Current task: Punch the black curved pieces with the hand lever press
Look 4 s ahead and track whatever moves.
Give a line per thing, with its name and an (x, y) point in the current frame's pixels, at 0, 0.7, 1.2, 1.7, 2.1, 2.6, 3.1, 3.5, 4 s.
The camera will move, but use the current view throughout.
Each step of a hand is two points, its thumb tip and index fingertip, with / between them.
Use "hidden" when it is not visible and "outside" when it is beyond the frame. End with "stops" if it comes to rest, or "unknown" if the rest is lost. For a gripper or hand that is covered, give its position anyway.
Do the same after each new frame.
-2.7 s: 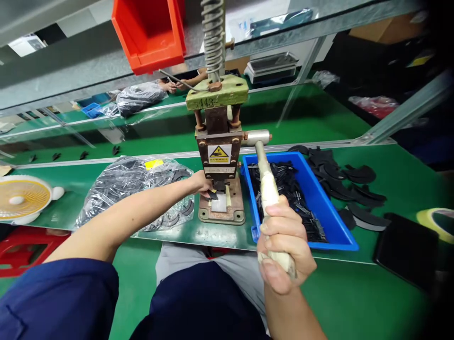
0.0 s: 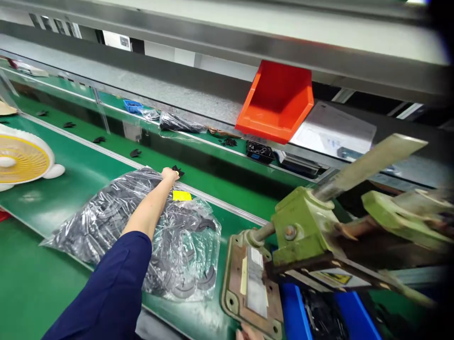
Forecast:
clear plastic bag of black pieces: (142, 231) (150, 233) (158, 238) (157, 237) stops
left hand: (178, 174)/(176, 170) (159, 179)/(152, 176) (155, 170)/(155, 177) unknown

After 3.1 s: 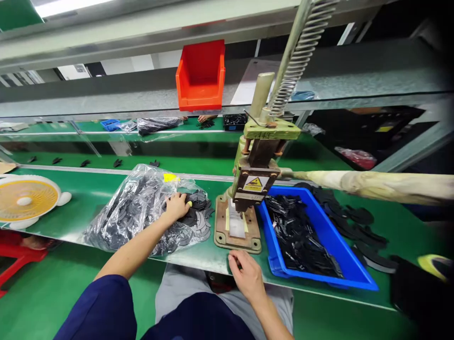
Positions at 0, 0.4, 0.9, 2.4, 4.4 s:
tape-wrapped press lever: (369, 184) (369, 184) (369, 184) (369, 184) (360, 215)
small black plastic strip: hidden hidden hidden (233, 262) (237, 213)
left hand: (189, 203)/(186, 198) (186, 205)/(186, 196) (191, 205)/(191, 195) (229, 258)/(232, 256) (225, 218)/(235, 217)
right hand: (232, 257)/(229, 258) (289, 237)/(288, 233) (282, 233)/(286, 232) (236, 264)/(237, 261) (430, 251)/(350, 230)

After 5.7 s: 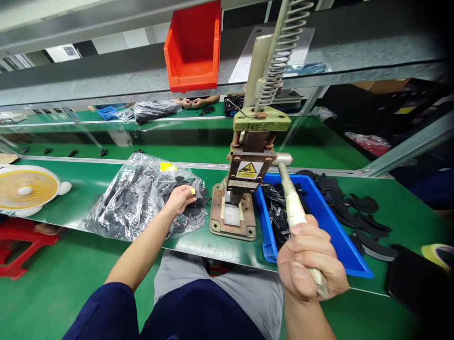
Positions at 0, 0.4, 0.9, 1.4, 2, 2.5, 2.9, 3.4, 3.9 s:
black curved piece: (195, 194) (206, 200) (221, 205) stops
black curved piece: hidden hidden hidden hidden hidden hidden hidden (188, 204) (198, 195)
left hand: (196, 190)/(192, 190) (214, 198)/(208, 195) (233, 201)/(224, 199) (226, 203)/(222, 202) (229, 203)/(223, 201) (198, 205)/(200, 201) (197, 208)/(197, 202) (183, 206)/(189, 200) (198, 199)/(198, 192)

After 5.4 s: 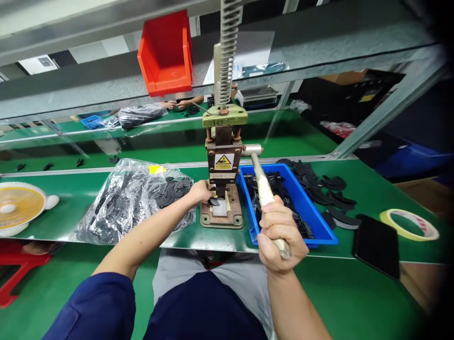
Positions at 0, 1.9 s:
black curved piece: (214, 201) (224, 246)
black curved piece: (213, 194) (211, 243)
left hand: (212, 196)/(210, 192) (201, 244)/(204, 246)

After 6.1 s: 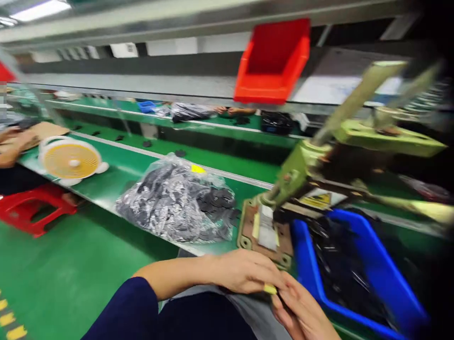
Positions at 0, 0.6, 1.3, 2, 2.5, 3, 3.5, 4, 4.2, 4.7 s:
tape-wrapped press lever: (415, 208) (415, 208) (415, 208) (415, 208) outside (389, 263) stops
small black plastic strip: (278, 295) (269, 278) (269, 276) (269, 220) (270, 224) hidden hidden hidden hidden hidden
black curved piece: hidden hidden hidden hidden hidden hidden hidden (225, 199) (225, 199) (234, 201)
left hand: (276, 292)/(288, 294) (262, 273)/(265, 276) (262, 269)/(266, 272) (259, 222)/(266, 224) (256, 223)/(269, 225) (247, 217)/(257, 218) (227, 202)/(228, 203) (220, 202)/(224, 194) (219, 202)/(226, 192) (240, 201)/(233, 195)

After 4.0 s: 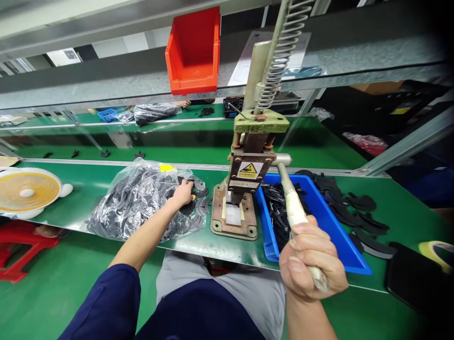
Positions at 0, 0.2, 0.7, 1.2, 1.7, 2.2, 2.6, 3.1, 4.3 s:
black curved piece: (194, 192) (195, 191) (197, 191) (223, 199) (223, 204) stops
left hand: (190, 195)/(193, 187) (189, 196)/(194, 185) (201, 190)/(196, 186) (231, 203)/(225, 200) (225, 203)/(221, 202) (227, 204)/(222, 201) (226, 204)/(219, 200) (228, 205)/(220, 203) (196, 211)/(200, 212)

